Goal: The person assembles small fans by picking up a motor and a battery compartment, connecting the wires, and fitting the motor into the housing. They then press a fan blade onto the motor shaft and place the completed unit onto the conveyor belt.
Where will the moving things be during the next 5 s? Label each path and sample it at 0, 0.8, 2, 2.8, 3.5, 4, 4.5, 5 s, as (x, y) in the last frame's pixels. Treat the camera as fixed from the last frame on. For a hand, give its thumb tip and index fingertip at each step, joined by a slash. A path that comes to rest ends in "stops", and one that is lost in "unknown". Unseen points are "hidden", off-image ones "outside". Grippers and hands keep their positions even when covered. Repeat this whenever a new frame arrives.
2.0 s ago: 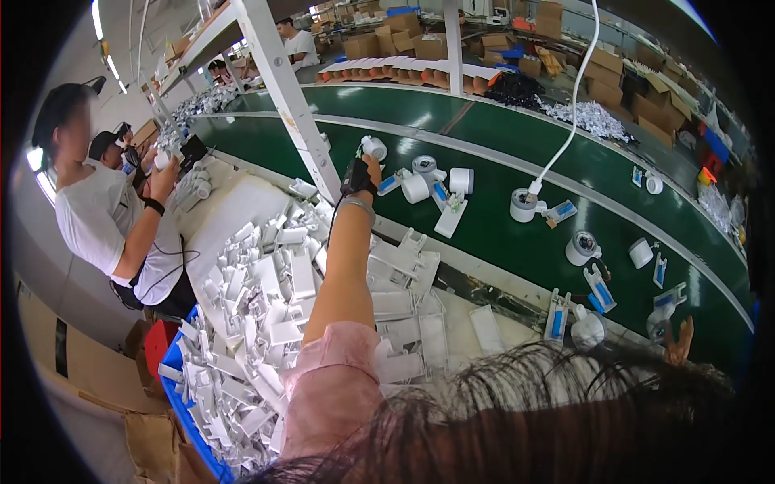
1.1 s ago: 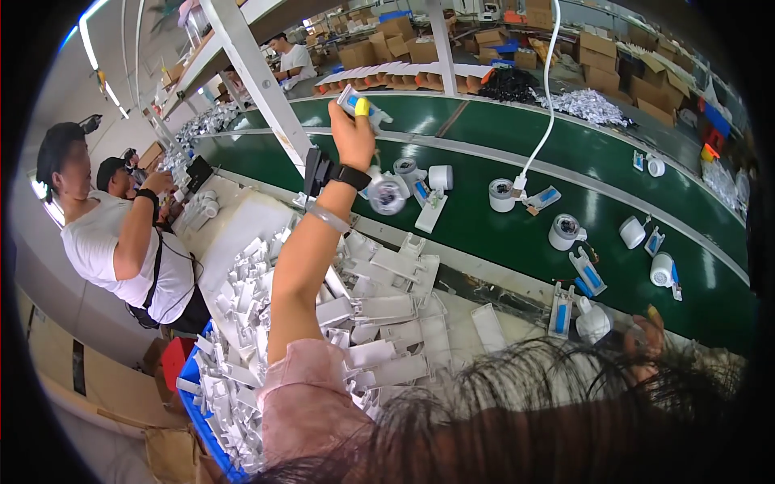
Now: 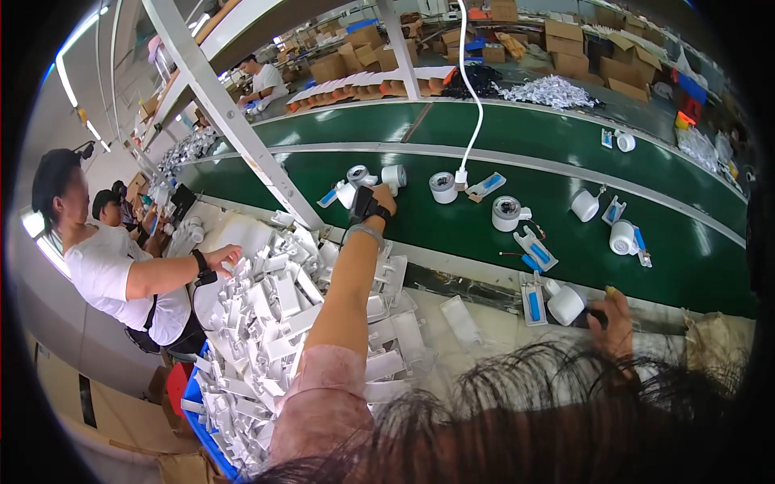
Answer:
white fan head with wired battery compartment: (387, 208) (517, 345) (543, 389) stops
white fan head with wired battery compartment: (360, 177) (513, 338) hidden hidden hidden hidden hidden hidden
white fan head with wired battery compartment: (394, 180) (524, 344) hidden hidden hidden hidden hidden hidden
white fan head with wired battery compartment: (452, 188) (452, 188) (427, 190) (616, 356) stops
white fan head with wired battery compartment: (512, 223) (512, 223) (433, 212) (590, 394) (596, 380) stops
white fan head with wired battery compartment: (591, 207) (591, 207) (591, 207) (591, 207) (512, 197) (626, 356) (613, 389) (607, 391)
left hand: (391, 199)/(388, 192) (479, 343)/(508, 323) (444, 200)/(434, 194) (605, 323)/(611, 313) (520, 189)/(511, 189) (603, 335)/(617, 298) (581, 359)/(605, 322) (595, 375)/(609, 336)
right hand: (593, 322)/(598, 308) (594, 318)/(598, 303) (602, 311)/(606, 303) (674, 287)/(670, 283) (659, 280)/(655, 279) (639, 292)/(610, 308) (607, 326)/(597, 330) (611, 388)/(606, 376)

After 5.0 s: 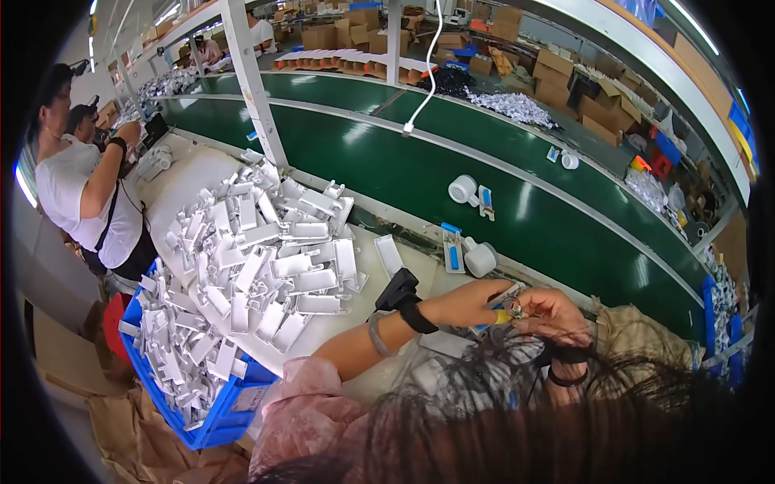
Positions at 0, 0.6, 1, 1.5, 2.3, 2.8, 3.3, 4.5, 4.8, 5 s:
white fan head with wired battery compartment: (446, 344) (446, 344) (446, 344) (446, 344) (446, 344) (446, 344) (446, 344) (466, 314) (471, 303) (490, 271)
white fan head with wired battery compartment: (509, 305) (499, 275) (510, 275) (518, 280) (516, 282) (515, 260) (544, 221) stops
white fan head with wired battery compartment: (471, 258) (471, 258) (471, 258) (471, 258) (471, 258) (471, 258) (472, 259) (531, 250) stops
left hand: (503, 317)/(517, 289) (493, 270)/(498, 272) (492, 286)/(503, 271) (497, 292)/(510, 276) (497, 296)/(505, 276) (456, 242)/(460, 219) (456, 276)/(452, 266) (452, 322)/(474, 289) (463, 309)/(470, 285) (487, 271)/(484, 256)
right hand: (517, 324)/(512, 313) (514, 296)/(521, 291) (511, 294)/(515, 290) (515, 296)/(516, 292) (512, 294)/(515, 292) (535, 255)/(538, 254) (503, 286)/(503, 277) (519, 319)/(520, 312) (511, 323)/(512, 314) (517, 314)/(514, 303)

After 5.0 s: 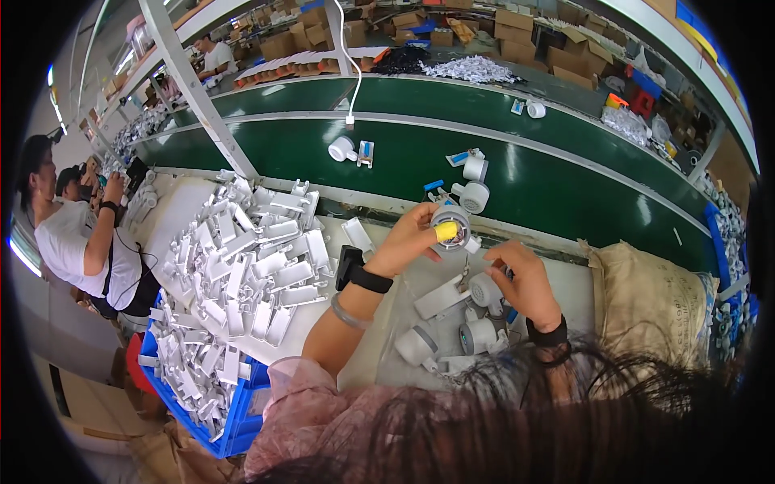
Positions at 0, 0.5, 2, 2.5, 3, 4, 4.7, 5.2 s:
white fan head with wired battery compartment: (452, 230) (459, 230) (458, 278) (445, 266) (451, 266) (446, 284) (435, 256) (452, 324)
white fan head with wired battery compartment: (487, 290) (487, 290) hidden hidden hidden hidden (490, 297) (457, 265)
left hand: (451, 232)/(450, 218) (448, 214)/(463, 221) (450, 295)/(463, 249) (443, 261)/(457, 250) (444, 278)/(456, 244) (447, 259)/(464, 272) (446, 292)/(459, 283) (441, 237)/(452, 230)
right hand: (493, 270)/(487, 259) (478, 269)/(467, 264) (487, 264)/(494, 263) (486, 269)/(491, 267) (484, 272)/(488, 270) (486, 264)/(492, 263) (483, 266)/(491, 267) (490, 259)/(495, 252)

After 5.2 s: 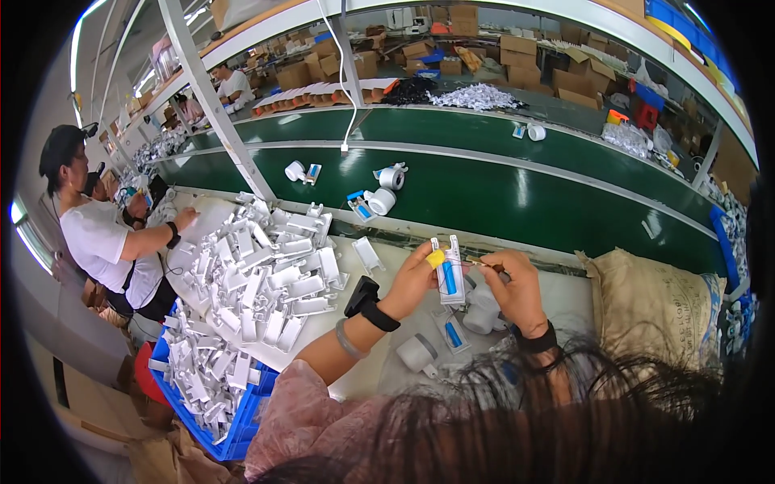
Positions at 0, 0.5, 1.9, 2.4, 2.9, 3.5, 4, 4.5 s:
white fan head with wired battery compartment: (453, 332) (453, 332) (453, 332) (453, 332) (453, 332) (453, 332) (456, 291) (460, 298)
white fan head with wired battery compartment: (451, 273) (459, 263) (467, 261) (471, 258) (471, 259) (422, 197) (416, 165) (416, 165)
left hand: (439, 252)/(451, 246) (468, 258)/(476, 253) (471, 283)/(475, 261) (477, 277)/(480, 260) (471, 274)/(473, 267) (421, 211)/(412, 197) (431, 312)/(432, 304) (450, 306)/(446, 293)
right hand: (485, 271)/(489, 264) (495, 268)/(496, 259) (488, 277)/(487, 271) (489, 277)/(488, 270) (484, 276)/(485, 269) (489, 281)/(492, 277) (461, 314)/(455, 307) (469, 295)/(466, 289)

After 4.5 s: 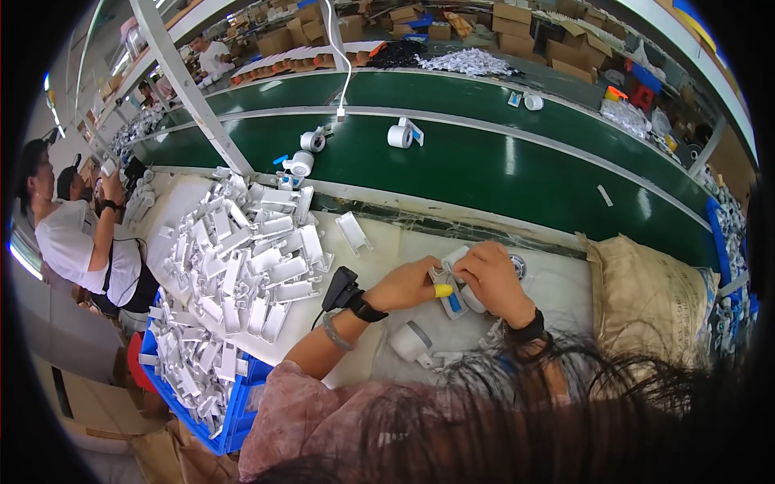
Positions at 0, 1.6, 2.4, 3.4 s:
white fan head with wired battery compartment: (454, 281) (455, 240) (466, 243) (466, 245)
left hand: (442, 288)/(438, 273) (460, 250)/(466, 231) (465, 265)/(473, 237) (464, 258)/(470, 242)
right hand: (463, 278)/(460, 271) (482, 256)/(481, 248) stops

